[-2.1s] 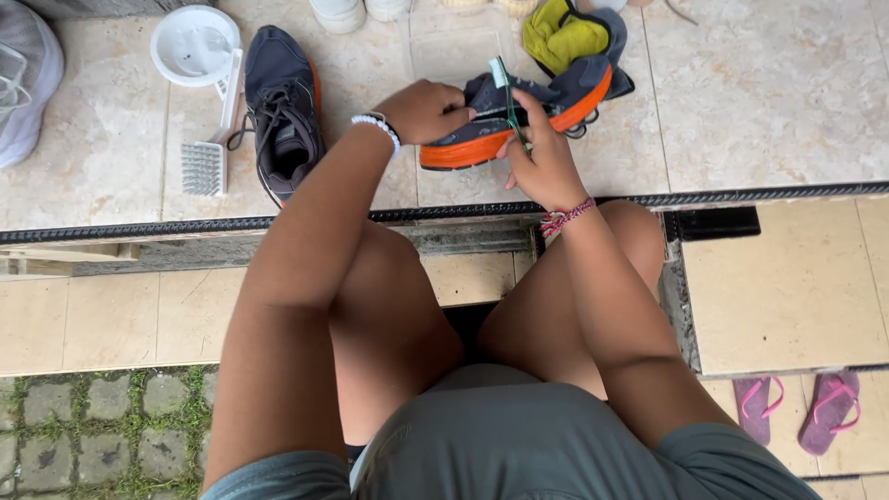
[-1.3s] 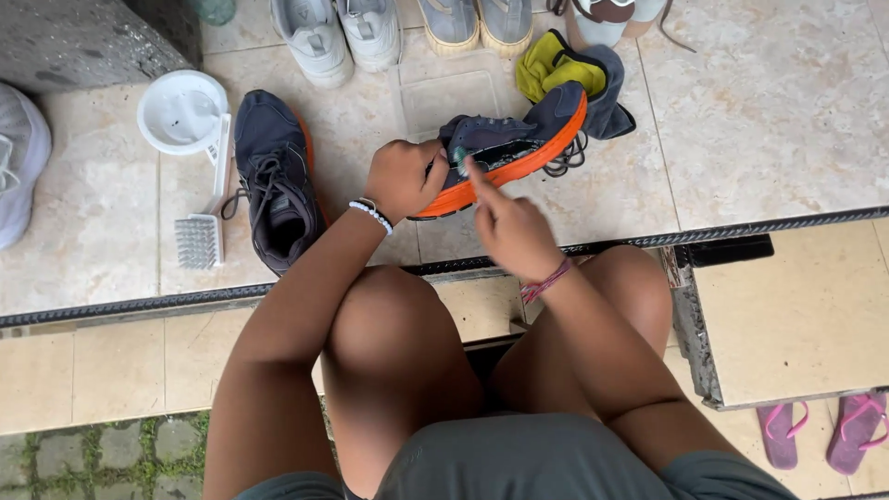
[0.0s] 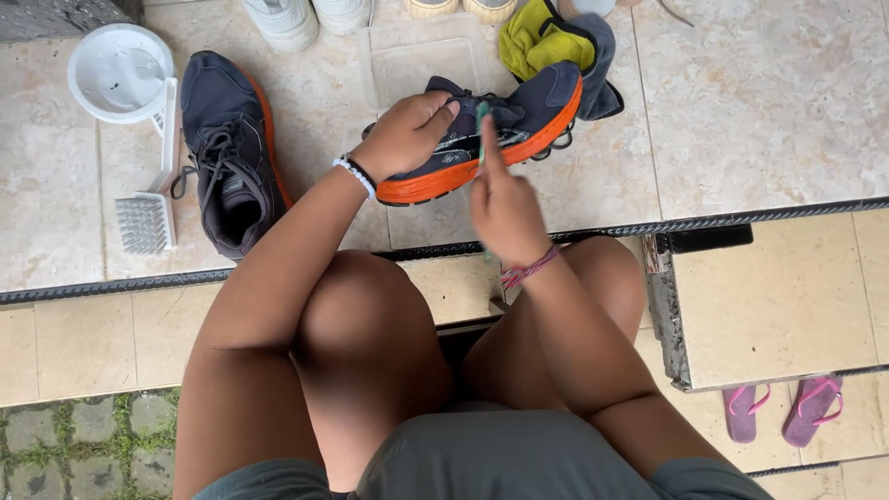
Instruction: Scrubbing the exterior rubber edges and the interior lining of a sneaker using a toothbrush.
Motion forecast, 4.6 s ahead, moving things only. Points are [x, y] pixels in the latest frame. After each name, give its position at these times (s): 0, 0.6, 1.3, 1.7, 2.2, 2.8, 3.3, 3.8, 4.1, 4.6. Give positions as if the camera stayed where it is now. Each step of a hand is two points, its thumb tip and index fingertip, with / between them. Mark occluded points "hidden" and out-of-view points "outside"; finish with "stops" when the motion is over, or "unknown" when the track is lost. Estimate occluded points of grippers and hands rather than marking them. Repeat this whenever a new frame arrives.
navy sneaker with orange sole: [475, 139] [480, 137] [480, 140] [481, 136] [493, 149] stops
green toothbrush: [486, 169] [493, 175] [508, 171] [518, 163] [492, 174] [469, 182] [485, 180] [464, 184] [554, 163] [529, 167]
left hand: [443, 105]/[451, 128] [451, 121]/[430, 125] [428, 151]/[412, 124] [416, 144]/[390, 114] [425, 167]/[420, 122] [420, 136]/[427, 116] stops
right hand: [485, 178]/[485, 119] [491, 183]/[486, 127] [501, 181]/[506, 122] [519, 166]/[516, 114] [491, 181]/[488, 121] [465, 191]/[453, 133] [480, 193]/[480, 131] [461, 200]/[458, 133] [549, 161]/[550, 116] [521, 171]/[526, 115]

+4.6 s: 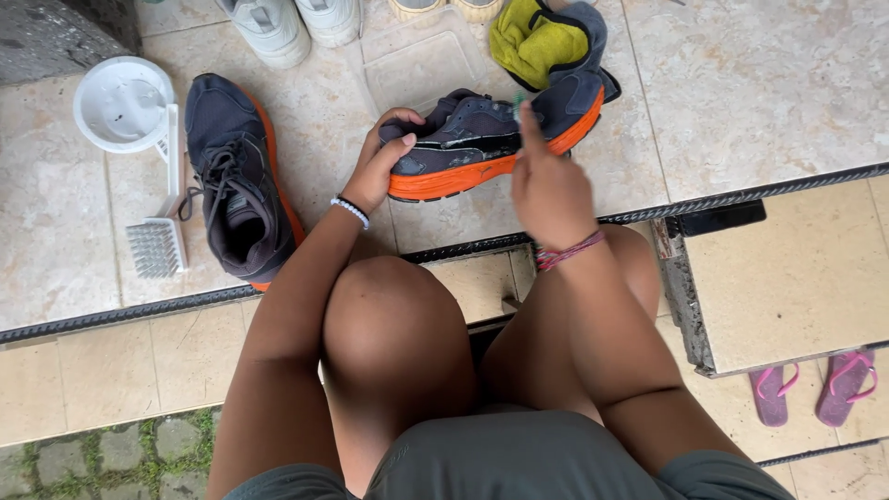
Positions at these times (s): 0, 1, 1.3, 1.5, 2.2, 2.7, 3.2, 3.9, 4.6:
green toothbrush: [531, 158] [505, 168] [494, 164] [482, 174] [475, 86] [473, 94] [483, 90] [466, 136] [480, 100]
left hand: [417, 142]/[426, 124] [408, 136]/[420, 122] [405, 139]/[420, 127] [404, 139]/[421, 126] [405, 130]/[409, 92] [408, 135]/[414, 110] [409, 135]/[410, 93] [395, 130]/[418, 122] [396, 125]/[419, 123]
right hand: [523, 163]/[523, 107] [498, 185]/[494, 120] [491, 172]/[478, 115] [469, 184]/[467, 125] [490, 82]/[467, 80] [497, 93]/[473, 91] [497, 94]/[477, 81] [485, 134]/[499, 135] [535, 33]/[511, 25]

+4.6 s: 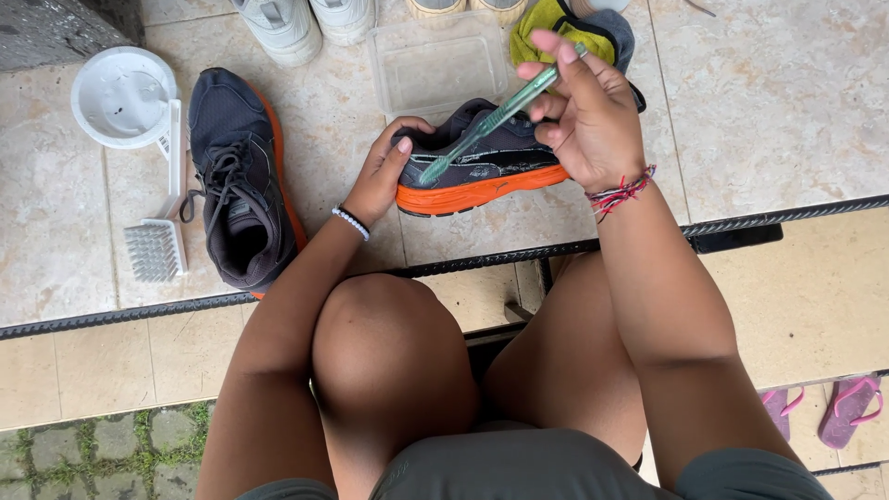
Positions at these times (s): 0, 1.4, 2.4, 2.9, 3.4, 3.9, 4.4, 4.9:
navy sneaker with orange sole: [503, 156] [509, 160] [520, 154] [508, 160] [510, 165] [515, 163] [515, 183] [513, 175]
green toothbrush: [500, 115] [463, 150] [412, 160] [459, 133] [487, 112] [465, 146] [505, 91] [500, 130]
left hand: [410, 136]/[433, 133] [407, 151]/[431, 144] [411, 160]/[411, 170] [412, 152]/[430, 157] [421, 155]/[430, 156] [440, 191]/[425, 161] [440, 190]/[430, 161] [437, 183]/[424, 159]
right hand: [565, 48]/[538, 36] [496, 85]/[483, 108] [416, 115]/[408, 135] [482, 66]/[470, 82] [521, 41]/[508, 58] [462, 100]/[453, 89] [515, 38]/[515, 45] [513, 67]/[504, 82]

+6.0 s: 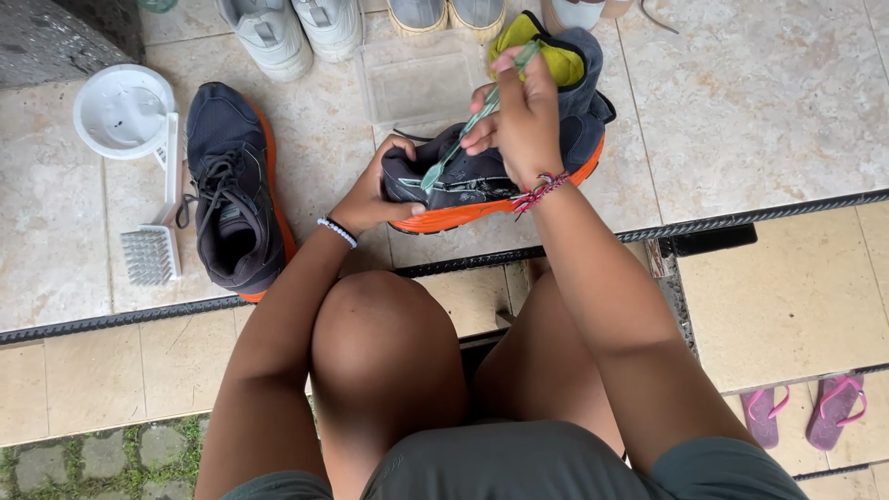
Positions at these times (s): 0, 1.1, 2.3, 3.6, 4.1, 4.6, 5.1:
navy sneaker with orange sole: [492, 172] [501, 179] [471, 163] [482, 161] stops
green toothbrush: [481, 117] [421, 144] [468, 138] [506, 121] [486, 145] [501, 129] [500, 130]
left hand: [425, 206]/[413, 163] [429, 228]/[422, 160] [411, 206]/[393, 158] [475, 142]/[461, 158] [467, 159]/[467, 170] [475, 159]/[463, 179] [469, 158]/[481, 165]
right hand: [505, 65]/[496, 70] [428, 100]/[422, 106] [489, 86]/[485, 97] [507, 92]/[520, 76] [487, 116]/[499, 105] [512, 101]/[522, 86] [507, 98]/[522, 84]

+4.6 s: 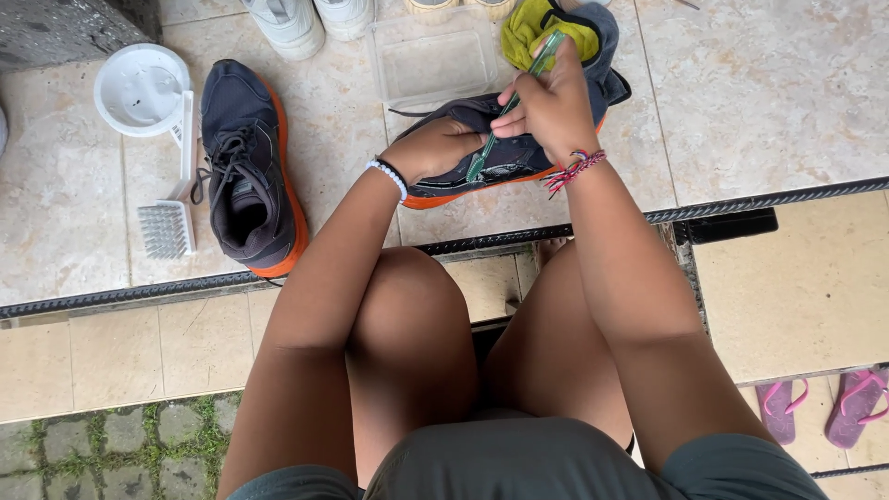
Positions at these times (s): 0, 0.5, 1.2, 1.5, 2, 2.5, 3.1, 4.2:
navy sneaker with orange sole: [497, 146] [495, 144] [493, 138] [495, 141] [493, 137] [493, 142] [489, 138] [484, 123]
green toothbrush: [513, 104] [511, 104] [534, 86] [523, 91] [530, 83] [529, 46] [550, 44] [531, 87]
left hand: [486, 137]/[474, 158] [480, 136]/[492, 143] [480, 125]/[468, 156] [480, 132]/[477, 154] [478, 123]/[480, 144] [481, 134]/[470, 156] [480, 132]/[447, 146] [475, 116]/[486, 121]
right hand: [524, 74]/[534, 59] [519, 70]/[535, 56] [546, 53]/[558, 44] [533, 60]/[549, 54] [539, 51]/[553, 44] [583, 20]/[553, 17] [603, 10]/[582, 11] [563, 48]/[548, 53]

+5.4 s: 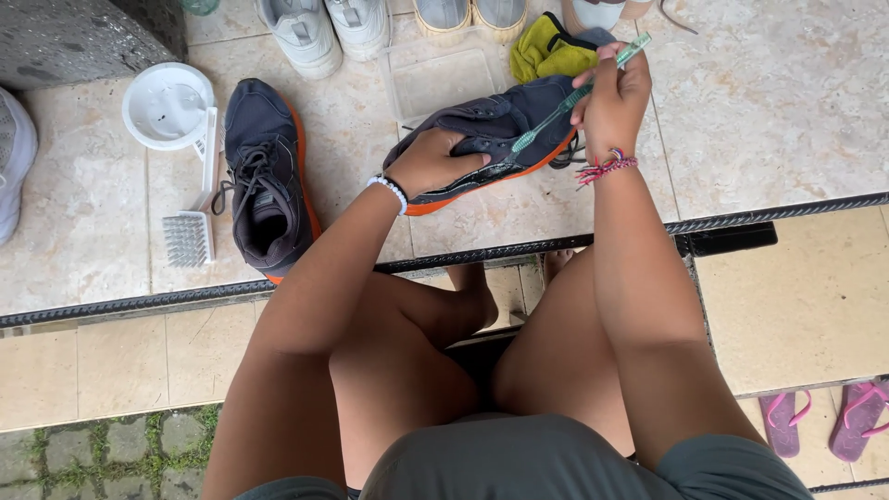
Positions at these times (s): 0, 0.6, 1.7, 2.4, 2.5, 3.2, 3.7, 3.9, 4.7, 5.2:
navy sneaker with orange sole: [497, 139] [494, 145] [483, 147] [485, 156] [487, 154] [484, 157] [488, 158] [483, 157] stops
green toothbrush: [581, 93] [556, 90] [510, 79] [535, 88] [536, 87] [502, 112] [496, 116] [515, 95] [532, 89] [527, 96]
left hand: [487, 157]/[460, 169] [473, 99]/[477, 108] [445, 84]/[484, 138] [469, 142]/[475, 132] [469, 129]/[473, 125] [477, 122]/[493, 124] [477, 126]/[492, 138] [475, 122]/[490, 133] [474, 121]/[486, 140] [473, 120]/[488, 125]
right hand: [611, 50]/[596, 57] [593, 54]/[598, 67] [521, 69]/[519, 64] [556, 58]/[556, 66] [565, 61]/[559, 66] [508, 102]/[519, 72] [497, 105]/[506, 79] [523, 78]/[533, 57] [544, 73]/[555, 57] [538, 70]/[540, 67]

